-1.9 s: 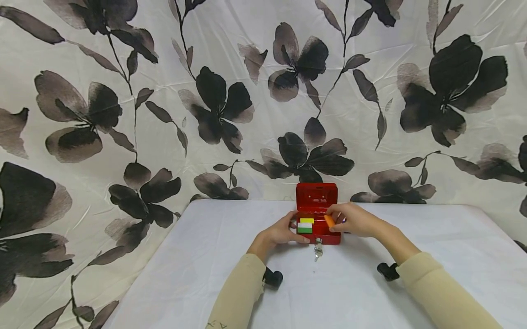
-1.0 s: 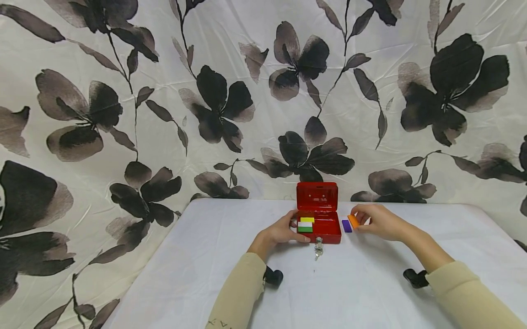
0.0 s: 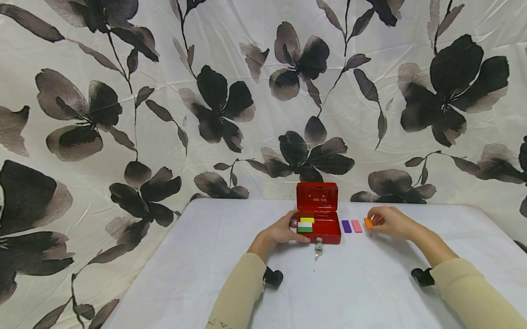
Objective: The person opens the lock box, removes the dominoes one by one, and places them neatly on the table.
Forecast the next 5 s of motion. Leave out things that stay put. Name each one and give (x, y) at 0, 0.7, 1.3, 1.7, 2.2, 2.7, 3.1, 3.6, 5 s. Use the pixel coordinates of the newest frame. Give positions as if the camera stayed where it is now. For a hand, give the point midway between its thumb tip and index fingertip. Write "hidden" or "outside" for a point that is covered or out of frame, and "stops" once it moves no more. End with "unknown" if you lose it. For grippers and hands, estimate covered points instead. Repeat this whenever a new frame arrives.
right hand: (358, 226) (356, 227) (355, 226) (354, 226) (356, 225) (353, 222) (343, 219) (325, 219) (302, 224)

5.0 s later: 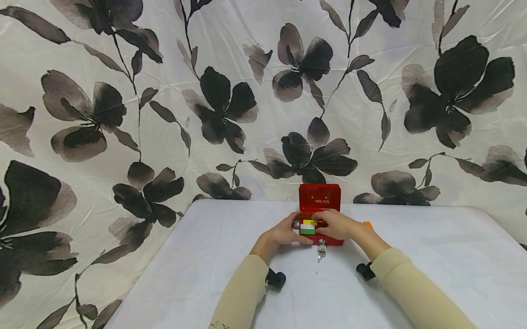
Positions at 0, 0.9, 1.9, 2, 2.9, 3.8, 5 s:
yellow domino: (310, 222) (312, 224) (317, 226) (317, 226) (316, 224) (323, 222) (342, 222)
right hand: (305, 225) (305, 226) (308, 228) (308, 228) (307, 225) (313, 223) (332, 224)

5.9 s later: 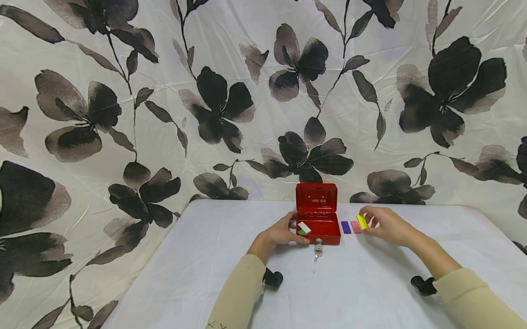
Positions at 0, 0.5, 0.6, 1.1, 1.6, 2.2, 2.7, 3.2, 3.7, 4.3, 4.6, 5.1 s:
yellow domino: (361, 222) (370, 221) (372, 221) (376, 223) stops
right hand: (352, 223) (359, 223) (361, 223) (366, 225) (365, 226) (364, 226) (364, 224) (368, 227) (353, 223) (332, 221) (323, 219) (310, 221)

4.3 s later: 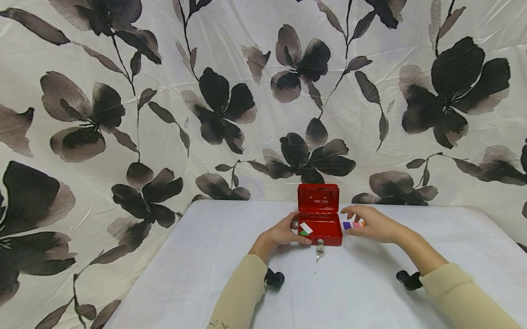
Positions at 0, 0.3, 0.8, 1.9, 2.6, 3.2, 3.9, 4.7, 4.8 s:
right hand: (334, 222) (325, 220) (312, 221) (300, 226) (297, 226) (299, 228) stops

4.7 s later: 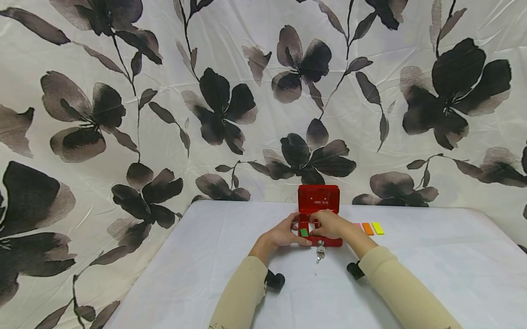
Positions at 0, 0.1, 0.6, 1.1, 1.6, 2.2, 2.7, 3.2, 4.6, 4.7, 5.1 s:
white domino: (311, 228) (311, 227) (316, 223) (319, 222) (327, 223) (338, 224) (349, 224) (367, 222) (389, 224) stops
right hand: (302, 229) (302, 229) (305, 225) (309, 224) (317, 224) (328, 224) (339, 224) (355, 225) (378, 226) stops

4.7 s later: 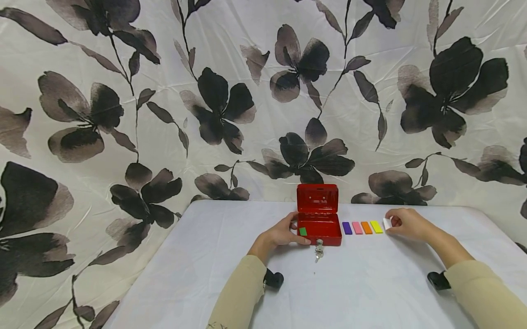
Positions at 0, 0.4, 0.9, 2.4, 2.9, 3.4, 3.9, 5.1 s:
right hand: (376, 226) (375, 226) (375, 226) (360, 224) (333, 226) (316, 224) (305, 224) (296, 227)

